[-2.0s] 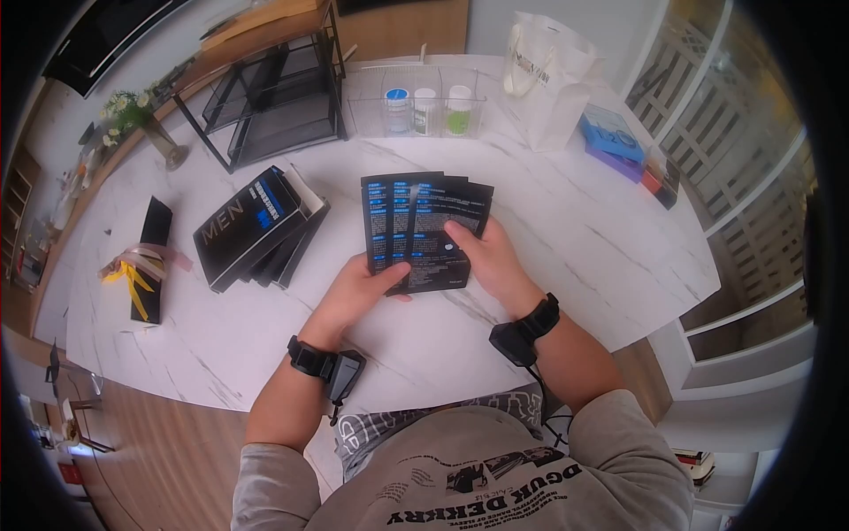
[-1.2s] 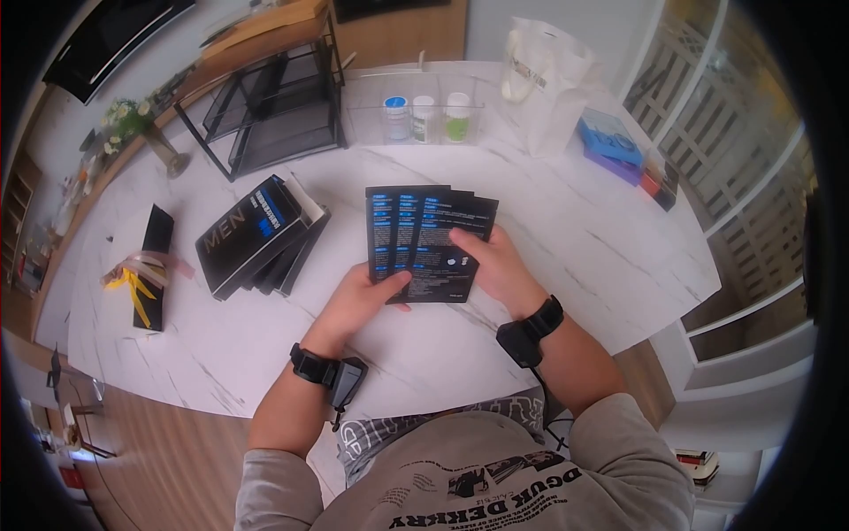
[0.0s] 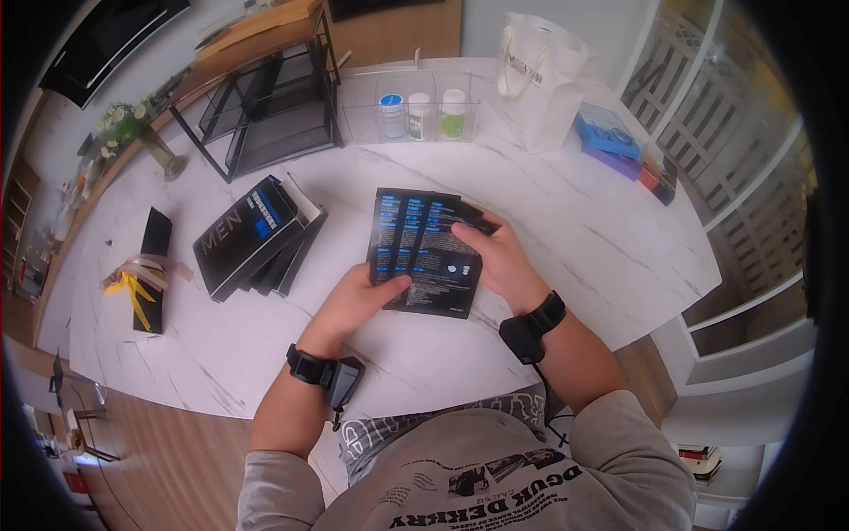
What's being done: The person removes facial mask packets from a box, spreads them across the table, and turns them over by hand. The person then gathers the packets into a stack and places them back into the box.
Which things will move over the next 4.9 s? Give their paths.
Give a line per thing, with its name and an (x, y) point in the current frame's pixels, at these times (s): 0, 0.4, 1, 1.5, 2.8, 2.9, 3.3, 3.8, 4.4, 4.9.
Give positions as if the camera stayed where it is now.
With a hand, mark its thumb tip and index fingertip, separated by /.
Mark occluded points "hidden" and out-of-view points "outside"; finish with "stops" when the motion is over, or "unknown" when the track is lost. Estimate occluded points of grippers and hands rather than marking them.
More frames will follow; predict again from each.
bunch of black facial mask packets: (428, 252) (435, 267) (437, 289) (416, 256) (417, 245) (417, 244) (419, 256) (412, 263) (414, 254) (409, 247)
left hand: (405, 279)/(411, 278) (403, 290)/(403, 291) (401, 306)/(402, 302) (390, 279)/(395, 276) (394, 273)/(400, 265) (394, 272)/(401, 263) (366, 253)/(392, 250) (334, 227)/(392, 253) (395, 272)/(402, 261) (380, 270)/(395, 260)
right hand: (457, 227)/(445, 207) (468, 241)/(450, 215) (458, 251)/(449, 238) (463, 221)/(454, 208) (439, 249)/(430, 230) (440, 249)/(430, 230) (442, 250)/(430, 235) (454, 230)/(440, 208) (446, 245)/(438, 214) (444, 254)/(435, 240)

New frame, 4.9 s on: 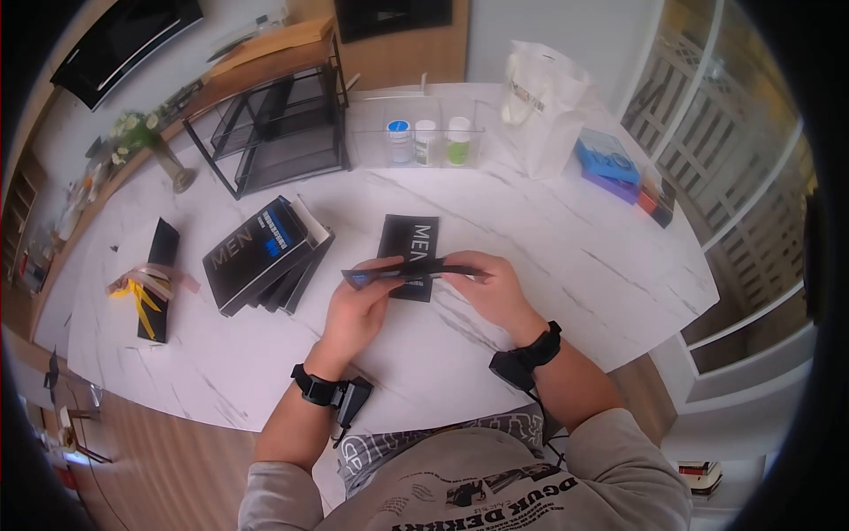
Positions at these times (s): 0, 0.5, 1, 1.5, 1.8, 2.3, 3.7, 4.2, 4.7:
bunch of black facial mask packets: (414, 271) (427, 249) (392, 240) (389, 248) (409, 269) (411, 276) (423, 268) (423, 270) (441, 242)
left hand: (386, 292)/(400, 283) (395, 289)/(398, 265) (420, 313)/(403, 254) (384, 279)/(389, 265) (393, 283)/(396, 267) (382, 276)/(391, 266) (404, 299)/(408, 283) (390, 295)/(389, 279) (260, 301)/(241, 229)
right hand: (447, 278)/(438, 264) (452, 262)/(448, 249) (415, 310)/(410, 263) (432, 282)/(436, 247) (435, 275)/(428, 268) (435, 276)/(423, 273) (438, 277)/(430, 268) (442, 272)/(438, 274) (465, 247)/(458, 247)

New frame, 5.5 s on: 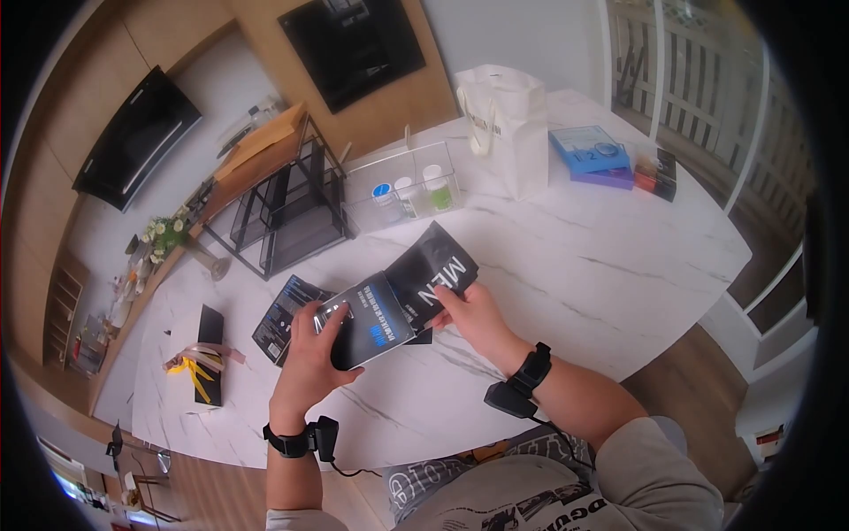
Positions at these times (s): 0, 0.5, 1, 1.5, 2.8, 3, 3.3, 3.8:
bunch of black facial mask packets: (428, 276) (433, 277) (430, 276) (429, 276) (420, 290) (418, 299) hidden hidden
open black MEN mask box: (361, 323) (364, 324) (366, 324) (371, 325) (374, 326) (376, 326) stops
left hand: (354, 373)/(344, 308) (360, 375)/(347, 312) (363, 374)/(349, 312) (368, 375)/(353, 314) (371, 375)/(354, 316) stops
right hand: (436, 288)/(432, 296) (444, 284)/(437, 289) (435, 293)/(433, 299) (431, 299)/(430, 304) (434, 295)/(436, 291) (429, 307)/(430, 302) (432, 309)/(425, 297) (426, 312)/(423, 300)

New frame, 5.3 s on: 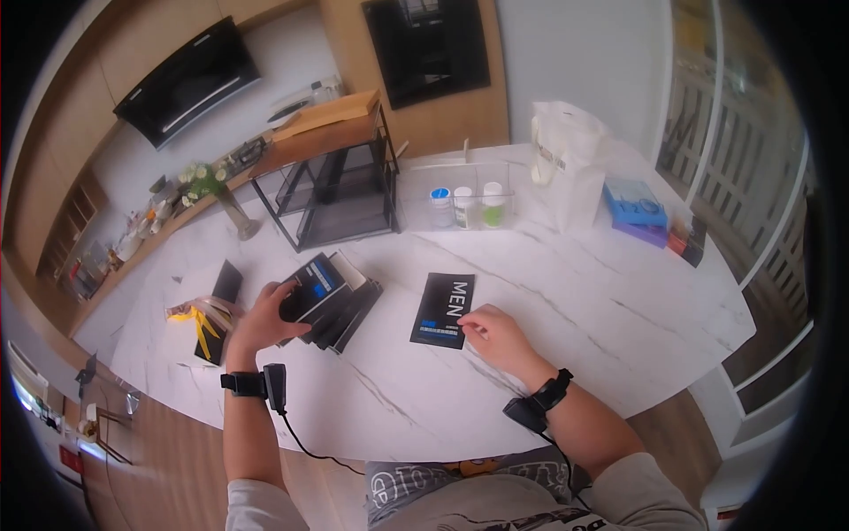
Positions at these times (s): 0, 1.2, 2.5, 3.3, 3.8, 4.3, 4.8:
single black facial mask packet: (443, 311) (434, 328) (440, 304) (436, 311) (435, 341) (437, 316) (419, 342)
left hand: (306, 327)/(296, 283) (428, 370)/(426, 328) (415, 333)/(424, 335) (411, 333)/(405, 317) (405, 338)/(410, 335) (412, 339)/(418, 338) (434, 365)/(442, 344)
right hand: (464, 333)/(461, 323) (452, 330)/(465, 296) (459, 320)/(455, 315) (458, 322)/(454, 312) (465, 335)/(453, 331) (465, 318)/(456, 317) (438, 357)/(430, 356)

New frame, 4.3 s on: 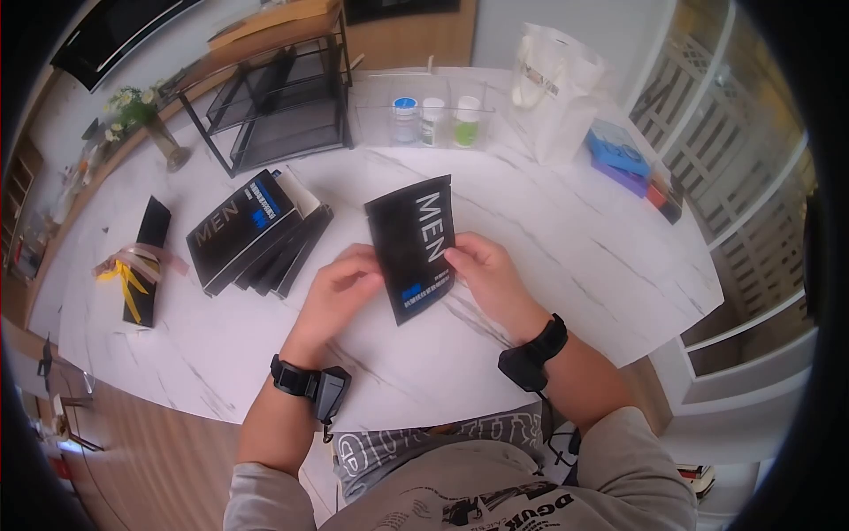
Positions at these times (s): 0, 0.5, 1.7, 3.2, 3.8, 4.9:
single black facial mask packet: (414, 248) (393, 284) (413, 259) (408, 238) (427, 233) (410, 271)
left hand: (379, 279)/(387, 277) (412, 314)/(419, 285) (356, 254)/(374, 249) (383, 284)/(396, 257) (395, 300)/(411, 279) (389, 283)/(397, 265)
right hand: (446, 252)/(434, 249) (413, 302)/(401, 300) (457, 243)/(436, 245) (446, 267)/(434, 250) (432, 270)/(421, 261) (433, 280)/(422, 268)

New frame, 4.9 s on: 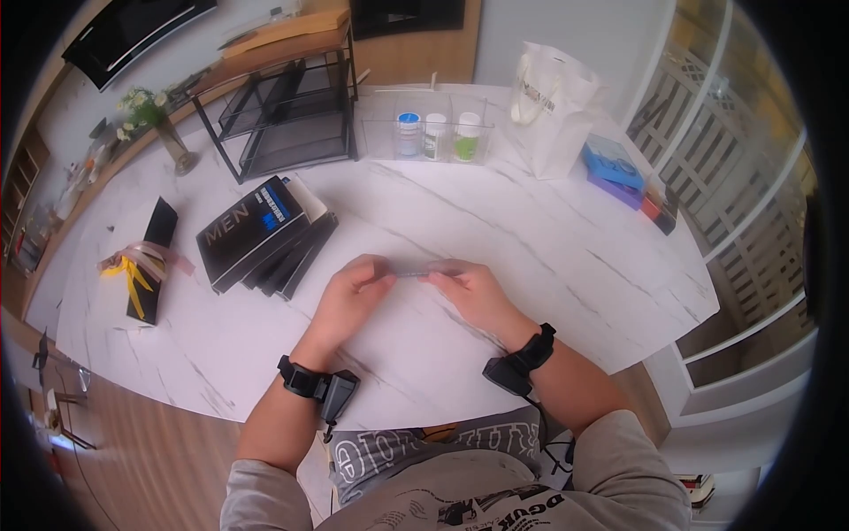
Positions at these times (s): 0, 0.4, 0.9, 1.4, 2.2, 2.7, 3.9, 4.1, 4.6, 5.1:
single black facial mask packet: (411, 275) (423, 298) (415, 242) (412, 255) (409, 255) (405, 296) (406, 243) (414, 233) stops
left hand: (391, 286)/(399, 269) (391, 289)/(402, 265) (390, 278)/(384, 237) (354, 248)/(385, 251) (368, 262)/(384, 253) (404, 299)/(401, 251) (379, 263)/(378, 273) (393, 284)/(389, 291) (391, 285)/(389, 293) (382, 276)/(387, 275)
right hand: (432, 283)/(422, 273) (435, 282)/(422, 266) (436, 270)/(429, 251) (463, 243)/(436, 254) (438, 277)/(427, 265) (426, 308)/(404, 288) (437, 267)/(430, 273) (444, 259)/(438, 268) (451, 255)/(433, 259) (442, 259)/(433, 260)

